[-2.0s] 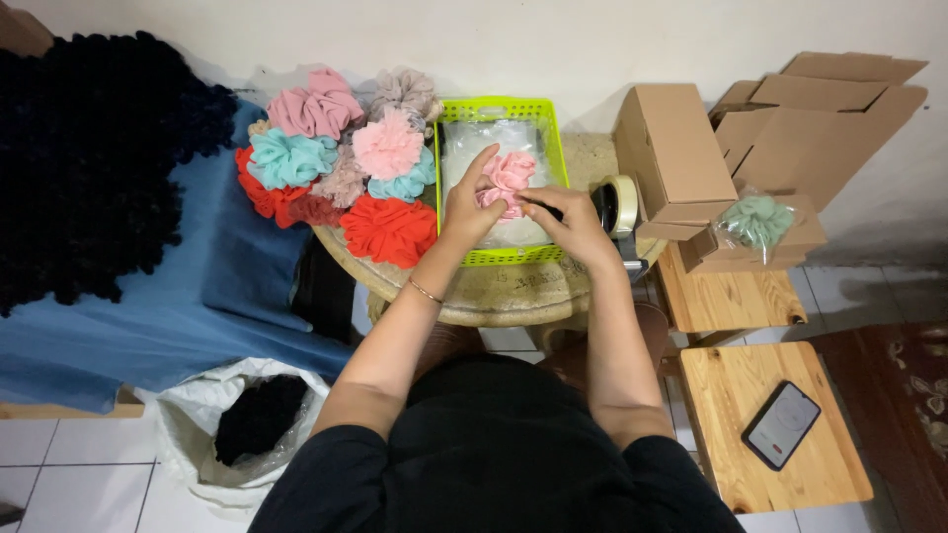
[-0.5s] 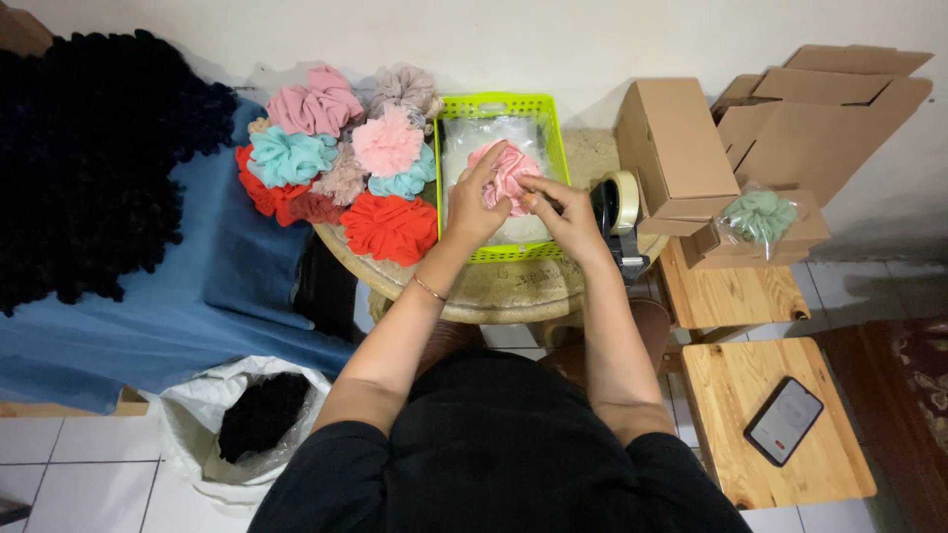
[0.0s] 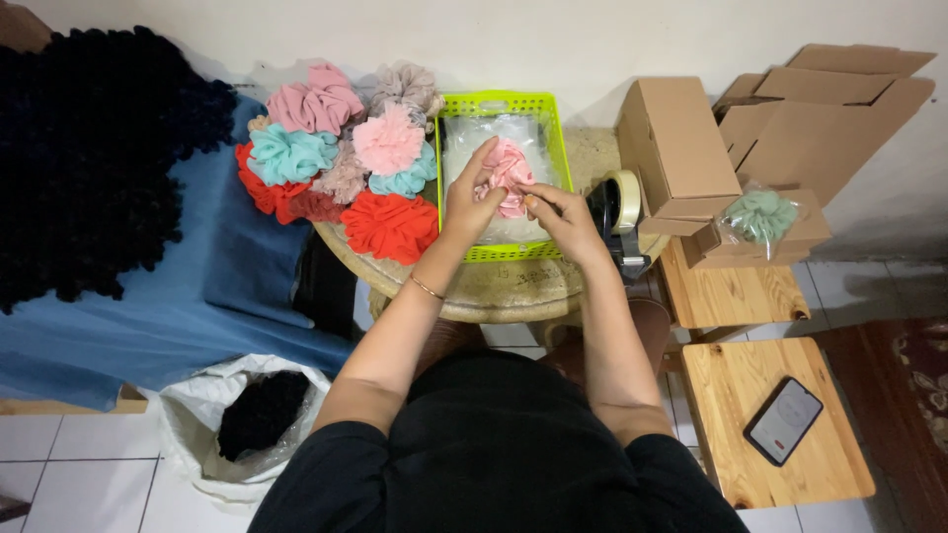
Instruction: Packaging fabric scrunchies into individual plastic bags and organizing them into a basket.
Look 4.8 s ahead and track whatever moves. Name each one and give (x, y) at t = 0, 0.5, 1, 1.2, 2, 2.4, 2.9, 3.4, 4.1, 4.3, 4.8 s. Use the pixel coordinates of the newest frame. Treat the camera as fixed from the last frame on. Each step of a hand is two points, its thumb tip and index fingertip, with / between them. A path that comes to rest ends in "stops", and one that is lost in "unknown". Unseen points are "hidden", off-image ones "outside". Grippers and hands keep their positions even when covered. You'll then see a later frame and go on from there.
pink satin scrunchie: (507, 178) (507, 182) (511, 184) (510, 185) (514, 187) (510, 184) (510, 186) (508, 187) (511, 179) (507, 186) (479, 167)
black thread snips: (542, 200) (554, 192) (549, 207) (551, 205) (555, 190) (546, 205) (551, 197) (544, 200) (534, 201) (547, 192) (576, 171)
left hand: (503, 194)/(495, 140) (501, 200)/(499, 143) (509, 198)/(496, 142) (511, 201)/(496, 142) (512, 208)/(510, 145) (504, 199)/(498, 141) (500, 202)/(492, 145) (501, 196)/(491, 145) (493, 172)/(495, 147) (485, 171)/(495, 159) (468, 164)/(463, 153)
right hand: (531, 199)/(518, 190) (539, 193)/(532, 177) (531, 203)/(524, 190) (536, 204)/(526, 189) (541, 194)/(531, 172) (530, 202)/(522, 186) (538, 196)/(531, 179) (533, 197)/(524, 184) (519, 203)/(506, 186) (546, 161)/(529, 152) (565, 166)/(564, 146)

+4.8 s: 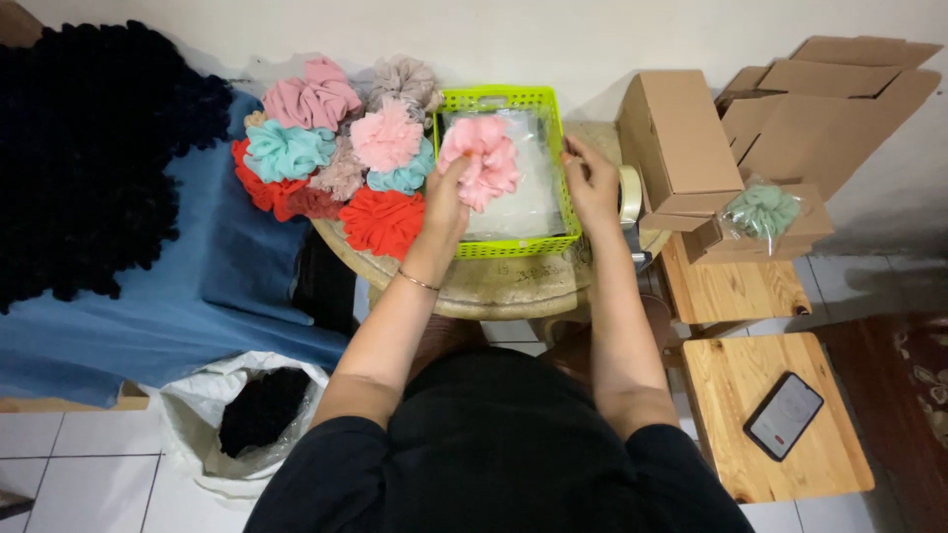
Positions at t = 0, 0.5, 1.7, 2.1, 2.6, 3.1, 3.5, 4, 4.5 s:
pink satin scrunchie: (480, 160) (472, 165) (474, 168) (472, 170) (510, 170) (542, 159) (533, 126) (589, 127) (568, 160)
black thread snips: (578, 163) (548, 209) (538, 263) stops
left hand: (469, 156)/(464, 145) (442, 156)/(444, 150) (475, 166)/(449, 144) (472, 171)/(446, 146) (486, 168)/(490, 169) (452, 148)/(484, 152) (515, 131)/(515, 106) (483, 133)/(491, 109) (499, 162)/(498, 124)
right hand: (566, 158)/(566, 138) (526, 223)/(522, 194) (524, 106)/outside (568, 175)/(609, 3) (515, 172)/(561, 112) (538, 161)/(544, 126) (554, 116)/(591, 53) (609, 118)/(615, 117) (586, 153)/(591, 150)

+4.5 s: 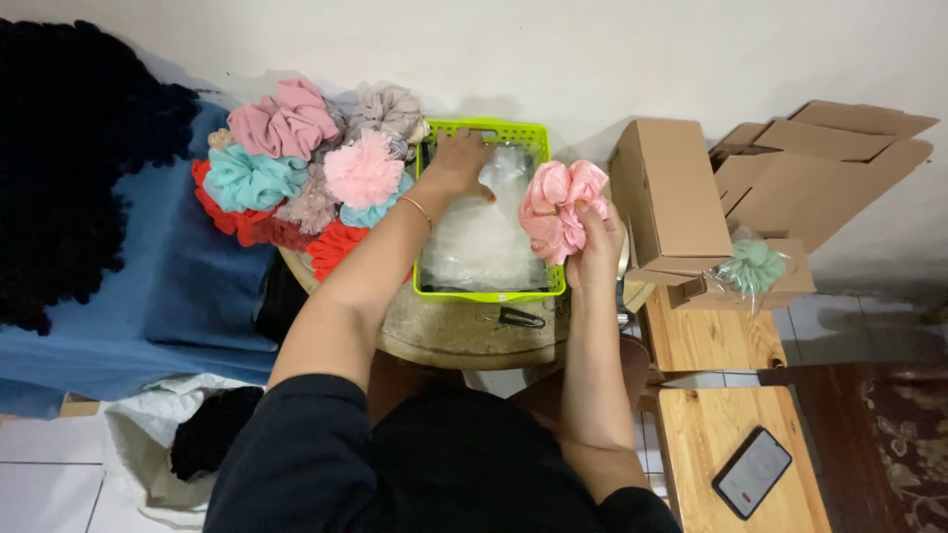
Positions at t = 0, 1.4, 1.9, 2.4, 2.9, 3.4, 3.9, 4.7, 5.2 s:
pink satin scrunchie: (563, 209) (568, 197) (517, 169) (553, 162) (554, 264) (484, 261) (472, 274) (517, 285) (525, 244)
clear plastic bag: (483, 219) (487, 204) (483, 203) (474, 191) (502, 199) (499, 200) (502, 205) (503, 212) (521, 213)
left hand: (491, 195)/(492, 155) (491, 134)/(502, 122) (468, 151)/(491, 112) (438, 158)/(458, 104) (474, 196)/(491, 158) (482, 184)/(464, 203) (497, 224)/(506, 172) (462, 200)/(491, 180) (500, 252)/(520, 185)
right hand: (582, 203)/(588, 200) (581, 193)/(572, 191) (540, 168)/(534, 156) (574, 166)/(573, 155) (574, 254)/(564, 233) (511, 258)/(506, 249) (496, 260)/(495, 251) (544, 270)/(535, 259) (539, 245)/(534, 234)

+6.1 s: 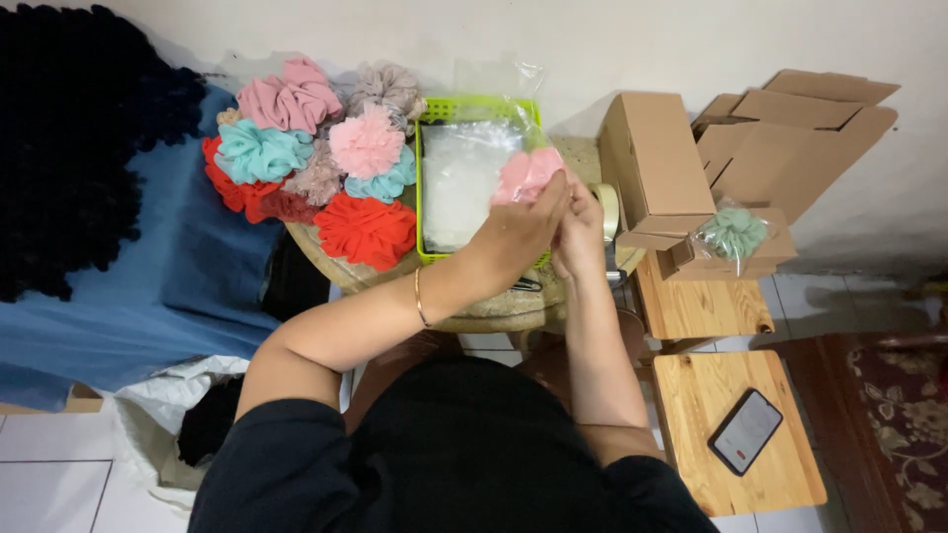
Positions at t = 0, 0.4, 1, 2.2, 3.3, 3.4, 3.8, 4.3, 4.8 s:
pink satin scrunchie: (529, 178) (497, 167) (505, 217) (490, 197) (489, 189) (490, 192) (523, 227) (505, 252) (522, 268)
clear plastic bag: (526, 176) (501, 168) (513, 220) (512, 211) (515, 183) (518, 182) (537, 209) (512, 239) (522, 257)
left hand: (535, 211)/(560, 178) (546, 235)/(574, 194) (457, 163)/(475, 185) (495, 233)/(488, 196) (500, 207)/(494, 198) (493, 211)/(493, 205) (517, 236)/(500, 147) (499, 192)/(494, 160) (494, 226)/(481, 227)
right hand: (556, 191)/(555, 175) (497, 178)/(527, 137) (504, 228)/(510, 192) (492, 239)/(513, 165) (515, 203)/(537, 161) (542, 180)/(545, 170) (554, 193)/(555, 188) (552, 196)/(546, 193) (553, 205)/(547, 211)

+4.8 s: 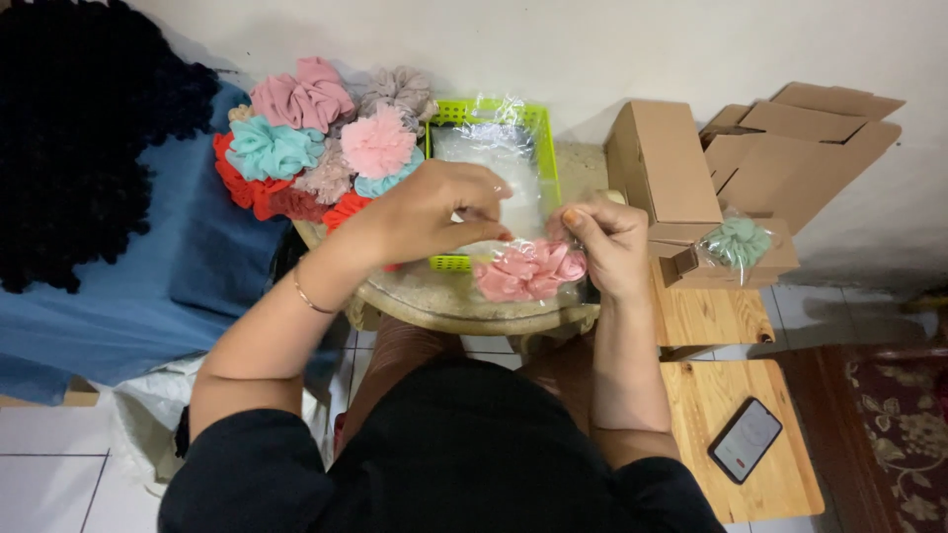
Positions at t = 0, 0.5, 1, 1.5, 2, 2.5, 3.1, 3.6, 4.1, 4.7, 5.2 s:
pink satin scrunchie: (529, 271) (502, 283) (509, 264) (500, 270) (493, 257) (503, 263) (491, 254) (513, 250) (506, 265) (497, 263) (491, 265)
clear plastic bag: (529, 261) (504, 277) (514, 257) (503, 268) (496, 257) (501, 263) (497, 254) (513, 250) (510, 264) (502, 266) (495, 267)
left hand: (505, 228)/(492, 229) (478, 190)/(469, 195) (505, 231)/(509, 227) (501, 246)/(507, 245) (489, 219)/(492, 213) (487, 231)/(498, 207) (479, 208)/(459, 231) (427, 201)/(471, 188) (472, 231)/(496, 199) (482, 257)/(486, 244) (463, 230)/(487, 209)
right hand: (562, 209)/(556, 215) (553, 224)/(547, 234) (548, 186)/(556, 179) (485, 183)/(493, 188) (522, 213)/(522, 205) (530, 218)/(531, 203) (529, 264)/(524, 237) (555, 240)/(555, 240) (567, 233)/(558, 246) (559, 240)/(555, 253) (552, 259)/(539, 276)

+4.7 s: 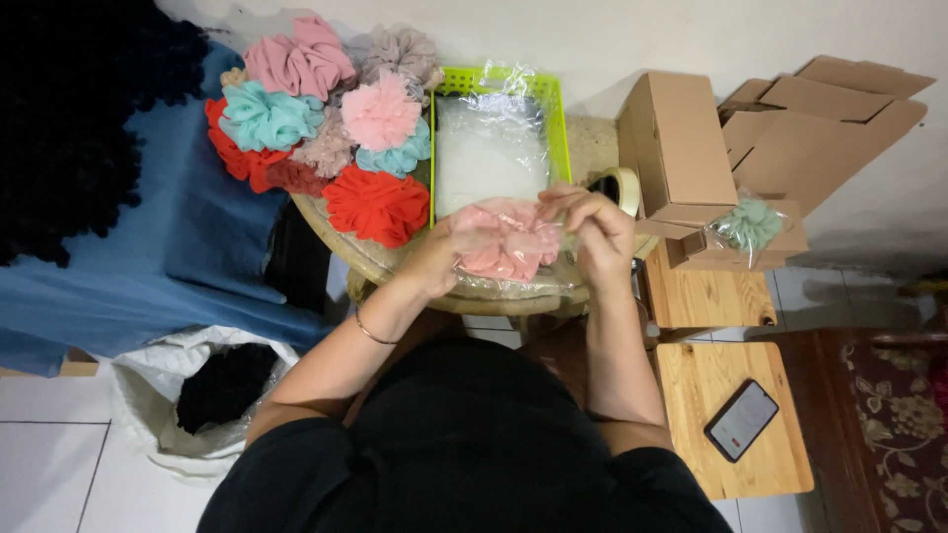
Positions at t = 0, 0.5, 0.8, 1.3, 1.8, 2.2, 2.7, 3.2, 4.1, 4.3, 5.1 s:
pink satin scrunchie: (505, 238) (499, 240) (504, 234) (516, 220) (485, 194) (500, 197) (499, 196) (500, 198) (500, 196) (495, 195) (512, 190)
clear plastic bag: (510, 241) (503, 243) (507, 238) (523, 220) (488, 193) (504, 196) (504, 194) (504, 196) (504, 195) (500, 194) (516, 188)
piece of clear tape: hidden hidden hidden hidden hidden hidden hidden (630, 255) (628, 276) (630, 295) (535, 238)
left hand: (489, 232)/(494, 218) (470, 204)/(496, 180) (469, 231)/(486, 170) (476, 232)/(487, 161) (484, 212)/(482, 200) (499, 213)/(493, 207) (498, 212)/(491, 205) (499, 213)/(490, 207) (498, 210)/(489, 204) (493, 207)/(485, 202) (515, 213)/(511, 201)
right hand: (572, 215)/(567, 228) (563, 236)/(549, 253) (617, 236)/(589, 216) (533, 225)/(582, 154) (652, 230)/(656, 218) (636, 251)/(624, 254) (639, 247)/(630, 258) (646, 263)/(637, 277) (621, 279)/(627, 281) (628, 295)/(631, 294) (536, 239)/(552, 226)

